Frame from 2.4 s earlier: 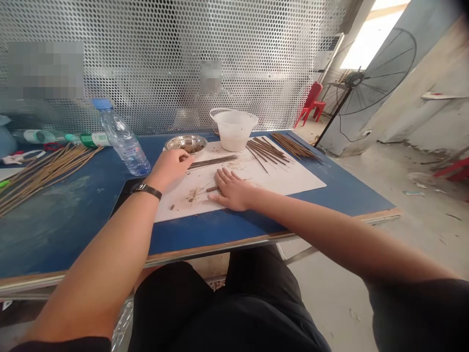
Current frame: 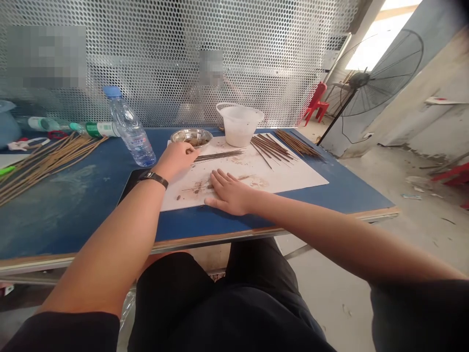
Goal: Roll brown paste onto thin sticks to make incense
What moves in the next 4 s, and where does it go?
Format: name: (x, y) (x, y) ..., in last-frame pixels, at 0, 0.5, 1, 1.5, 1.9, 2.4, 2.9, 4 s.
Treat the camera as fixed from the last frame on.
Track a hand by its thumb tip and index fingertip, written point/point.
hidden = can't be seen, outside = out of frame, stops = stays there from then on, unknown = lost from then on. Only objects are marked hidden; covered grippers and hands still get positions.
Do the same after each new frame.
thin paste-coated incense stick: (216, 184) (219, 185) (214, 179) (217, 192) (214, 180) (213, 176) (217, 175) (235, 179)
left hand: (200, 152)/(195, 159) (201, 157)/(196, 164) (200, 160)/(196, 165) (199, 165)/(196, 166) (198, 162)/(196, 165) (201, 159)/(198, 163) (201, 160)/(198, 164) (202, 163)/(199, 165)
right hand: (202, 203)/(207, 176) (203, 215)/(207, 181) (188, 188)/(197, 169) (204, 230)/(204, 191) (182, 188)/(196, 168) (237, 163)/(239, 168) (251, 166)/(249, 171) (222, 196)/(228, 172)

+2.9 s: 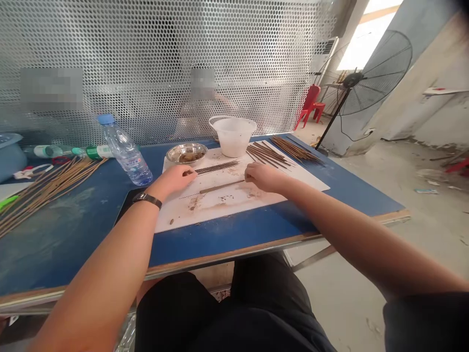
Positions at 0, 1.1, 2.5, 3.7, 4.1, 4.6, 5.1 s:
thin paste-coated incense stick: (215, 188) (232, 191) (227, 190) (224, 191) (223, 191) (224, 189) (223, 194)
right hand: (248, 177)/(247, 182) (218, 212)/(224, 185) (202, 211)/(214, 184) (191, 207)/(209, 182) (188, 209)/(204, 184) (215, 203)/(222, 180) (212, 216)/(218, 188)

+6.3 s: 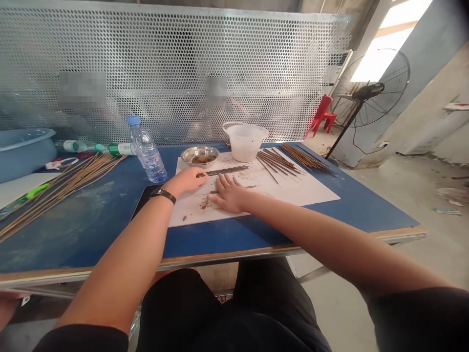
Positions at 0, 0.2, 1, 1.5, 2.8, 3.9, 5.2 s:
right hand: (205, 196)/(216, 179) (205, 197)/(216, 180) (199, 202)/(210, 183) (192, 205)/(207, 184) (253, 185)/(252, 184) (264, 191)/(259, 190) (221, 190)/(232, 176)

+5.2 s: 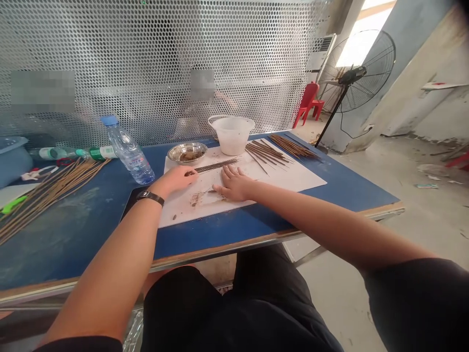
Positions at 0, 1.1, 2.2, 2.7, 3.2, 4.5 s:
thin paste-coated incense stick: (224, 188) (226, 190) (225, 198) (219, 190) (219, 191) (216, 200)
right hand: (211, 186)/(221, 171) (205, 201)/(215, 179) (197, 214)/(210, 188) (190, 195)/(203, 178) (184, 197)/(200, 177) (200, 232)/(211, 198)

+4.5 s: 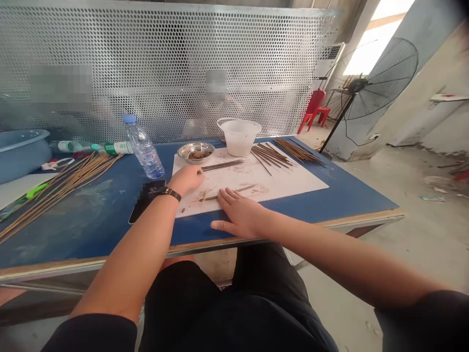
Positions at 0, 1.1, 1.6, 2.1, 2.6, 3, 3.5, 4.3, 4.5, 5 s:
thin paste-coated incense stick: (222, 196) (216, 186) (217, 194) (216, 191) (221, 192) (243, 185) (238, 190) (233, 188) (238, 196) (230, 184)
right hand: (208, 223)/(217, 195) (186, 198)/(200, 177) (188, 224)/(200, 196) (185, 219)/(195, 187) (251, 181)/(251, 185) (269, 178)/(268, 182) (221, 210)/(227, 185) (213, 206)/(219, 183) (221, 236)/(223, 199) (201, 196)/(211, 177)

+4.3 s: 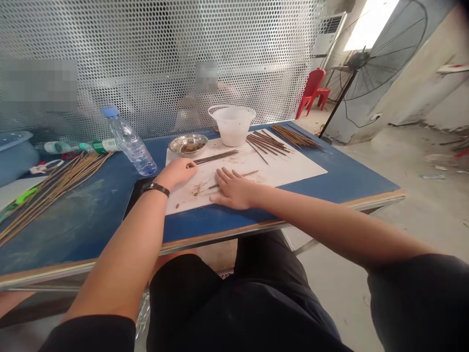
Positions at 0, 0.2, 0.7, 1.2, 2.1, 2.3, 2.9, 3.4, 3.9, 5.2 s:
thin paste-coated incense stick: (229, 181) (233, 188) (225, 177) (227, 185) (223, 181) (223, 177) (224, 183) (226, 180) (229, 184) (221, 173)
left hand: (197, 171)/(196, 171) (197, 171)/(196, 171) (197, 171)/(196, 172) (201, 172)/(198, 169) (193, 167)/(195, 169) (190, 165)/(192, 168) (195, 162)/(190, 169) (228, 168)/(224, 164) (266, 199)/(236, 183) (247, 182)/(234, 168)
right hand: (207, 201)/(214, 176) (216, 231)/(219, 193) (195, 191)/(206, 171) (202, 216)/(208, 186) (192, 196)/(201, 177) (189, 185)/(200, 168) (184, 201)/(199, 179) (243, 144)/(248, 151) unknown

